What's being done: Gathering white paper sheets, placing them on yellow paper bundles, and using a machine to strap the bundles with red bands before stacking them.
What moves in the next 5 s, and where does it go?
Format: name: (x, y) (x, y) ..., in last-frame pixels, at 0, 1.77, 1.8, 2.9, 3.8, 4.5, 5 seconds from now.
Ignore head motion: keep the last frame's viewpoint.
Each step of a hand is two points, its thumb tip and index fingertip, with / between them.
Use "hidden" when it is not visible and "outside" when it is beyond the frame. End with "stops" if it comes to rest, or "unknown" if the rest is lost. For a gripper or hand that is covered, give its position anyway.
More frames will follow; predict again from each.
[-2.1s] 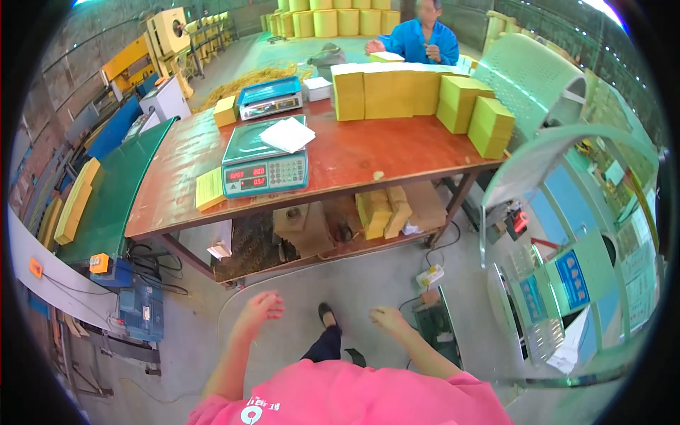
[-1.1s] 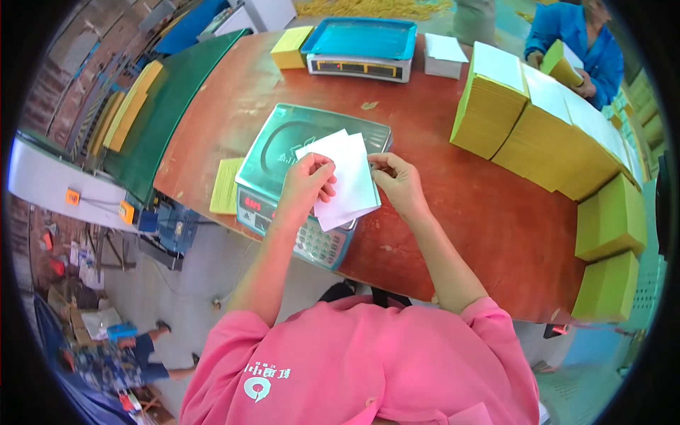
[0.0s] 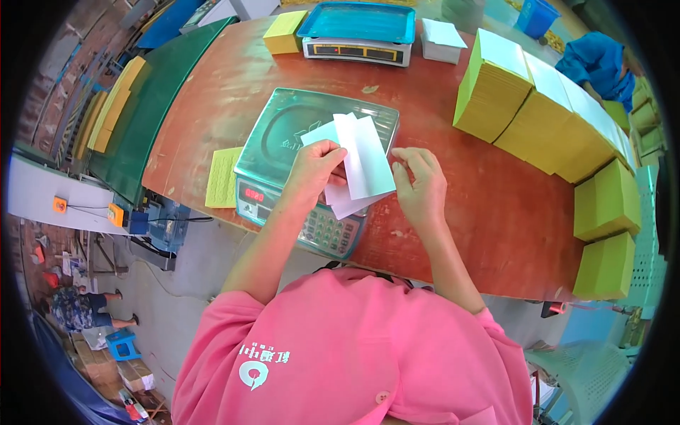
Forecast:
white paper sheet: (359, 157) (353, 167) (353, 167) (345, 157) (529, 255) (628, 260) (627, 265)
white paper sheet: hidden hidden hidden (367, 153) (516, 276) (526, 272) (545, 287)
left hand: (346, 151)/(347, 158) (350, 141)/(346, 156) (350, 141)/(347, 156) (340, 147)/(343, 155) (512, 236)/(515, 236) (619, 244)/(618, 243) (619, 251)/(619, 242)
right hand: (400, 165)/(399, 152) (359, 150)/(357, 153) (359, 150)/(357, 153) (375, 152)/(369, 143) (521, 294)/(520, 293) (530, 286)/(529, 283) unknown

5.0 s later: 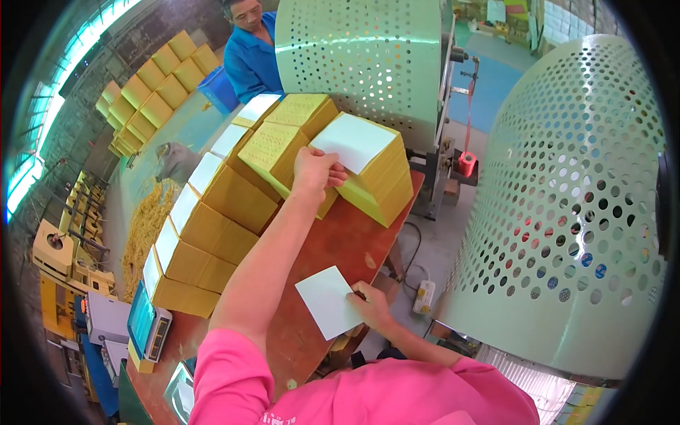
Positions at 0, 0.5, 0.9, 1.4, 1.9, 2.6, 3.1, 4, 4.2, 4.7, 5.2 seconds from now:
yellow paper bundle: (370, 173) (368, 171) (373, 170) (336, 274) (323, 295) (509, 394) (505, 393) (506, 396) (507, 397) (513, 401) (512, 402)
white paper sheet: (352, 141) (353, 144) (363, 146) (318, 279) (301, 293) (495, 387) hidden hidden hidden hidden hidden
white paper sheet: (357, 279) (384, 252) (392, 213) (392, 328) (370, 336) outside (549, 405) (538, 404) (542, 406) (548, 411) (553, 400)
left hand: (336, 156)/(325, 156) (344, 112)/(335, 106) (362, 126)/(353, 124) (329, 253)/(347, 227) (295, 296)/(289, 262) (497, 395)/(505, 378) (489, 388)/(493, 381) (505, 392)/(506, 379) stops

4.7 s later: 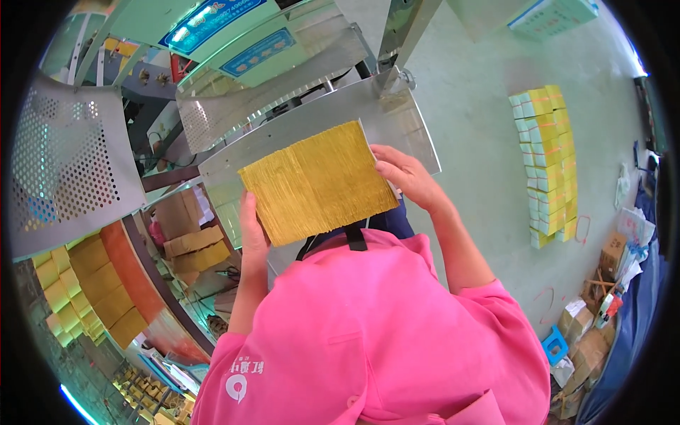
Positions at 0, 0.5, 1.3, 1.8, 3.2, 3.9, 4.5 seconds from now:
yellow paper bundle: (318, 183) (318, 183) (319, 185) (313, 162) (318, 191) (315, 169) (320, 160)
white paper sheet: (377, 159) (371, 141) hidden hidden (385, 170) (383, 130) hidden
left hand: (249, 195)/(262, 180) (250, 194)/(261, 180) (259, 193)/(276, 185) (280, 208)/(268, 191) (263, 223)/(269, 204) (267, 205)/(268, 189) (251, 180)/(268, 173)
right hand: (380, 163)/(370, 150) (382, 158)/(375, 150) (376, 161)/(369, 153) (378, 143)/(368, 131) (382, 167)/(370, 133) (378, 134)/(365, 130) (383, 121)/(366, 119)

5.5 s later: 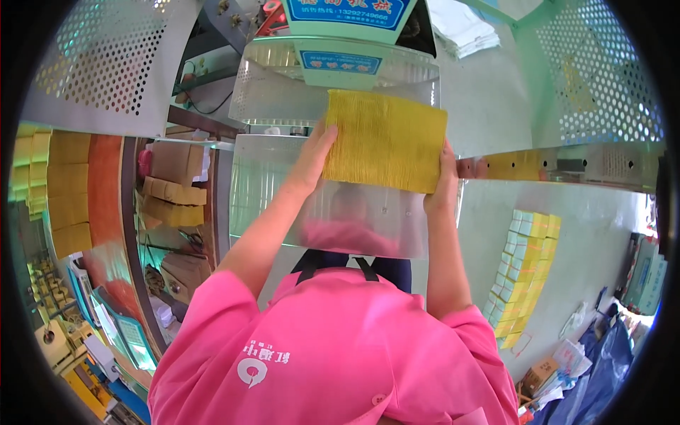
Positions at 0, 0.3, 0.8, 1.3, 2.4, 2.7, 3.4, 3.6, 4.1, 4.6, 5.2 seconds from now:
yellow paper bundle: (384, 141) (383, 141) (389, 142) (390, 137) (360, 209) (359, 210) (351, 211) (346, 213) (404, 307) (423, 391) (465, 380)
white paper sheet: hidden hidden hidden hidden hidden hidden (404, 200) (386, 223) (426, 302) (454, 341) (470, 364)
red strapping band: hidden hidden (389, 118) (391, 122) (359, 195) (360, 197) (344, 196) (342, 198) (398, 297) (422, 387) (463, 377)
left hand: (335, 128)/(340, 114) (333, 139)/(332, 118) (345, 138)/(342, 122) (354, 133)/(352, 121) (304, 203)/(301, 189) (307, 205)/(301, 199) (295, 171)/(312, 169) (296, 173)/(308, 172) (385, 265)/(394, 265) (450, 374)/(442, 375) (488, 363)/(479, 366)
right hand: (447, 150)/(438, 135) (444, 149)/(433, 133) (446, 146)/(435, 131) (441, 143)/(447, 139) (418, 207)/(418, 199) (419, 207)/(418, 204) (403, 218)/(403, 215) (407, 214)/(404, 211) (437, 309)/(438, 295) (412, 403)/(415, 392) (459, 388)/(458, 380)

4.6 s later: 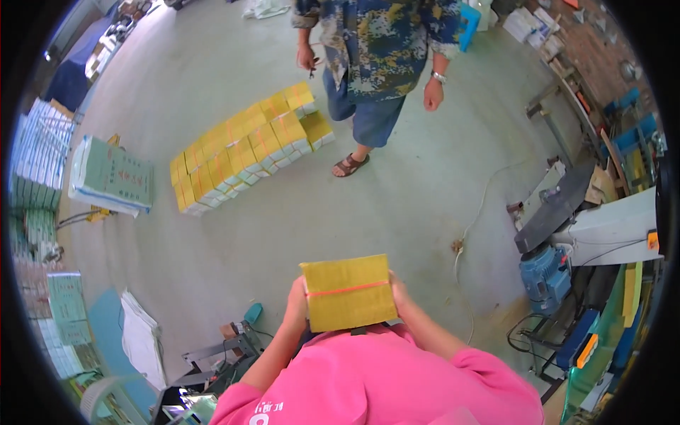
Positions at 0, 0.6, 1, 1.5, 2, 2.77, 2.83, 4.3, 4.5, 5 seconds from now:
yellow paper bundle: (347, 292) (319, 201) (315, 145) (330, 130) (316, 121) (316, 121) (316, 121) hidden hidden hidden
white paper sheet: (274, 293) (313, 185) (335, 132) (324, 122) (308, 110) hidden hidden hidden hidden hidden
red strapping band: (347, 290) (321, 203) (317, 150) (332, 134) (316, 124) hidden hidden hidden hidden hidden
left hand: (302, 277)/(317, 276) (278, 193)/(294, 193) (286, 160)/(296, 155) (325, 153)/(329, 147) (317, 145)/(323, 142) (350, 226)/(355, 231) (363, 227)/(370, 230) outside outside outside
right hand: (386, 271)/(372, 271) (350, 171)/(343, 180) (326, 122)/(325, 131) (318, 118)/(323, 125) (325, 110)/(328, 109) (373, 130)/(368, 131) (362, 138)/(359, 139) (334, 392)/(335, 387) outside outside

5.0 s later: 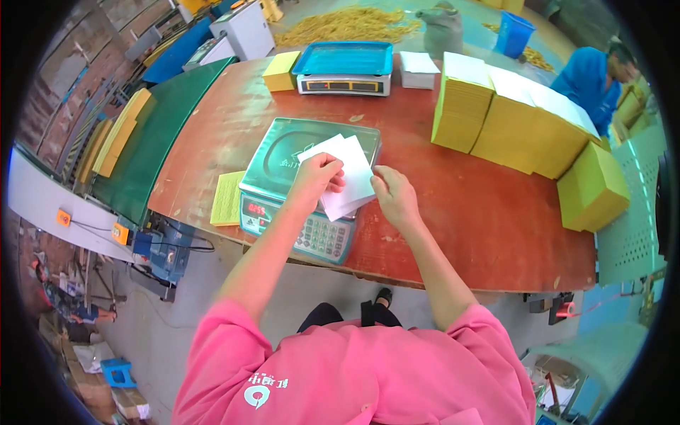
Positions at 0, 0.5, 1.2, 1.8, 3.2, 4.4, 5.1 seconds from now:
white paper sheet: (345, 175) (341, 166) (340, 168) (339, 168) (340, 170) (471, 132) (598, 162)
white paper sheet: hidden hidden (353, 160) (347, 153) (351, 162) (473, 225) (469, 233)
left hand: (342, 163)/(342, 168) (336, 156)/(338, 166) (333, 163)/(336, 164) (337, 157)/(338, 161) (337, 159)/(340, 163) (463, 124)/(472, 117) (590, 152)/(590, 151)
right hand: (374, 181)/(378, 170) (348, 190)/(349, 166) (359, 182)/(364, 163) (350, 186)/(351, 170) (352, 167)/(350, 166) (490, 230)/(491, 228) (482, 233)/(482, 230)

